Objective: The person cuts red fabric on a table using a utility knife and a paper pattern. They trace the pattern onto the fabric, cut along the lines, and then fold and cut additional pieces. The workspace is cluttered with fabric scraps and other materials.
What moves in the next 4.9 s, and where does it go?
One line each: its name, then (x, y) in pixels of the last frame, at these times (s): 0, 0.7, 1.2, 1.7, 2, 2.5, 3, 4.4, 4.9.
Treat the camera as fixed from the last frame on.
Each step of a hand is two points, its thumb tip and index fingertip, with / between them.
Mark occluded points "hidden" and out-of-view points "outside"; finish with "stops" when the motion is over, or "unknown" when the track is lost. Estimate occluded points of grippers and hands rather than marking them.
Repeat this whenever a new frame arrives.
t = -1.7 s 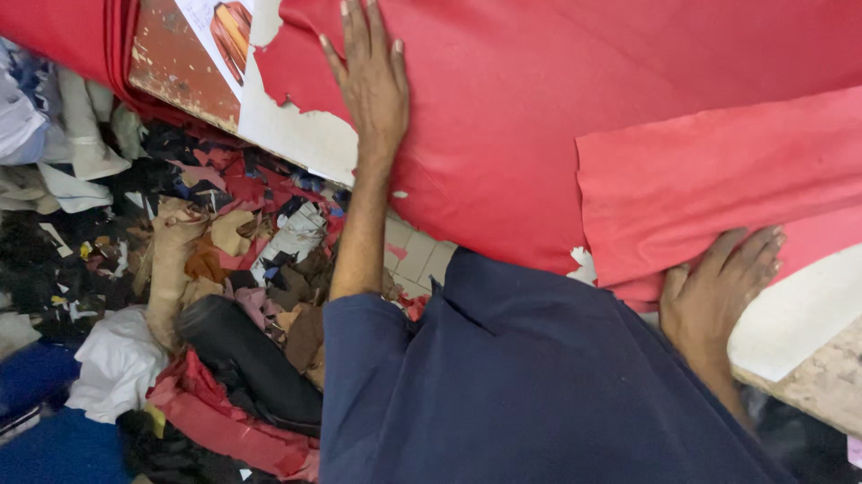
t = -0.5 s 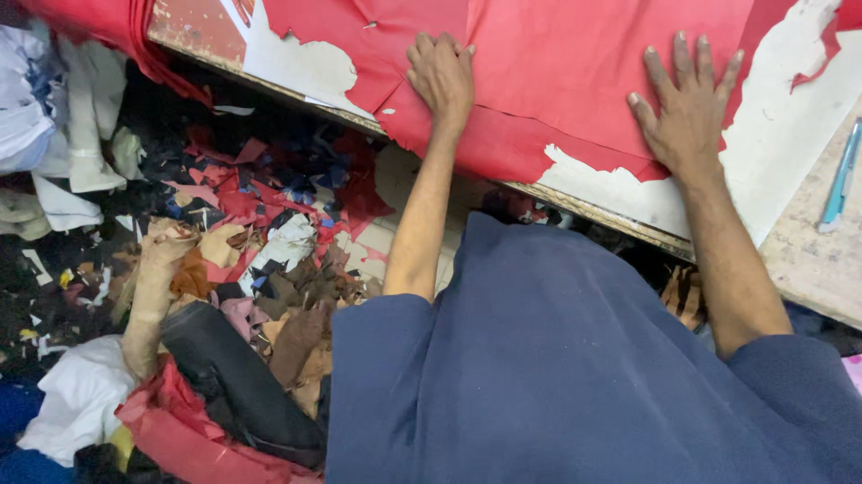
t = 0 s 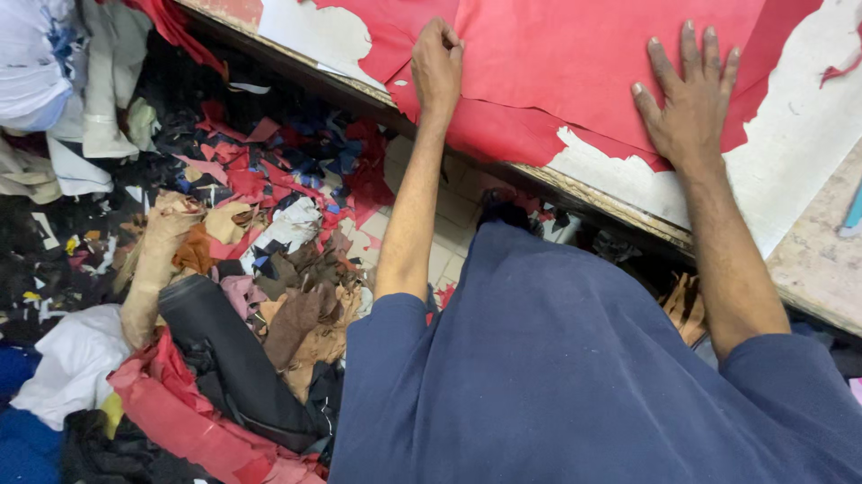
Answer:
pinkish-red rectangular pattern sheet: (599, 34) (607, 23) (598, 21) (598, 23) (606, 17) outside outside (613, 32) (603, 17)
left hand: (462, 36)/(448, 34) (553, 43)/outside (577, 84)/(559, 10) (574, 86)/(555, 11) (614, 71)/outside outside (620, 1)/outside (493, 67)/(477, 13) (490, 77)/(474, 21)
right hand: (632, 88)/(651, 46) (653, 96)/(674, 56) (732, 181)/(723, 157) (667, 184)/(676, 161) (685, 179)/(696, 161) (679, 181)/(701, 154) (676, 185)/(699, 158) (649, 179)/(686, 127) (591, 195)/(637, 140)

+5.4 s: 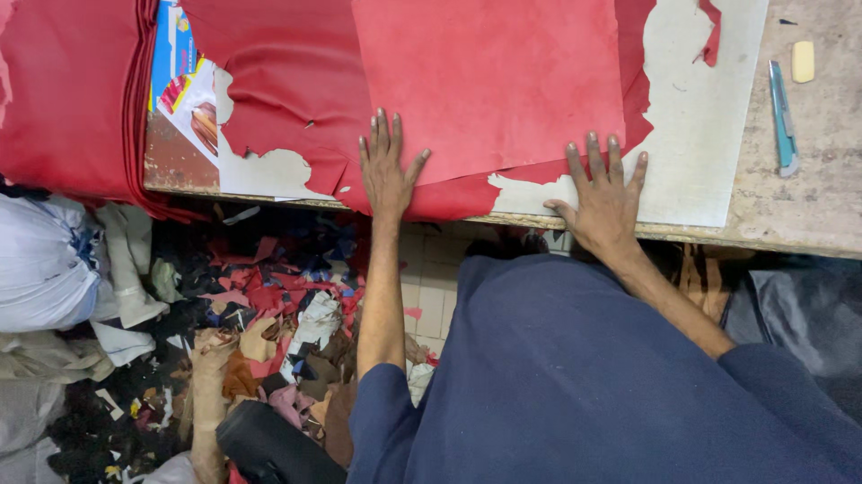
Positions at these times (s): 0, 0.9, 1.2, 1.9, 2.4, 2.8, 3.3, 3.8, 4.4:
pinkish-red rectangular pattern sheet: (492, 74) (505, 57) (544, 59) (509, 72) (515, 64) (513, 63) (502, 51) (509, 68) (494, 79)
large red leather piece: (370, 74) (324, 96) (348, 106) (323, 92) (337, 76) (339, 74) (337, 71) (368, 87) (378, 109)
left hand: (429, 152)/(395, 114) (415, 164)/(401, 166) (472, 162)/(470, 159) (413, 171)/(409, 171) (360, 186)/(330, 194) (374, 191)/(347, 189) (376, 190)/(349, 184) (372, 202)/(344, 194) (357, 205)/(322, 201)
right hand: (544, 204)/(572, 146) (531, 140)/(485, 86) (551, 140)/(496, 82) (544, 137)/(468, 80) (537, 129)/(463, 74) (437, 58)/(406, 51) (457, 93)/(423, 60) (504, 170)/(478, 118) (596, 129)/(593, 93)

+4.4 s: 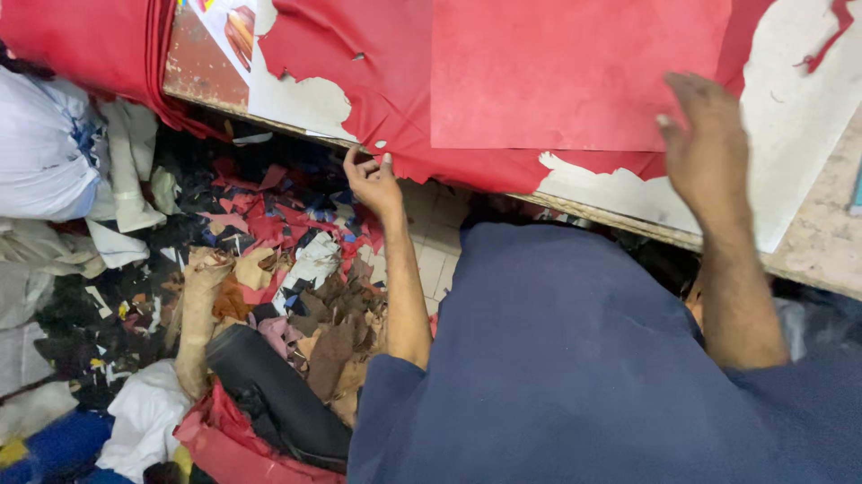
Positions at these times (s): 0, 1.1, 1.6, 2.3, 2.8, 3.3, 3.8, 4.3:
large red leather piece: (431, 54) outside stops
teal utility knife: (858, 191) (810, 42) outside (737, 36) (720, 122) (721, 124) (743, 127) (830, 80)
left hand: (388, 154)/(353, 143) (677, 70)/outside (686, 78)/outside (684, 80)/outside (689, 73)/outside (678, 117)/(748, 80) (672, 113)/(774, 28) (677, 76)/outside
right hand: (667, 127)/(678, 86) (793, 66)/(815, 43) outside (727, 48)/(735, 21) (704, 137)/(719, 105) (703, 137)/(715, 108) (728, 164)/(726, 134) (832, 112)/(841, 79)

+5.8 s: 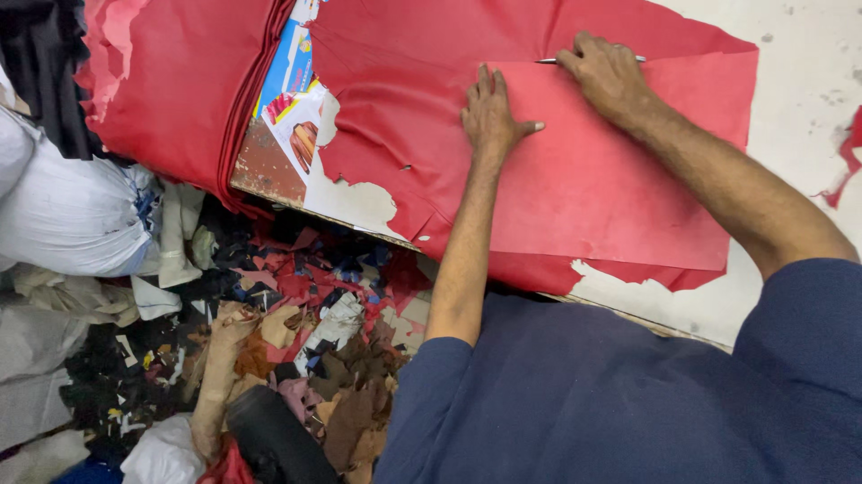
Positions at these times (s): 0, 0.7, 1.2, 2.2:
pinkish-red rectangular pattern sheet: (613, 161) (605, 154) (611, 159) (609, 195)
teal utility knife: (590, 59) (775, 51) (784, 120) (515, 253)
left hand: (541, 127)/(492, 64) (539, 121)/(488, 52) (528, 134)/(513, 77) (485, 234)/(520, 191)
right hand: (570, 65)/(562, 57) (797, 53)/(777, 50) (807, 163)/(789, 153) (510, 264)/(501, 250)

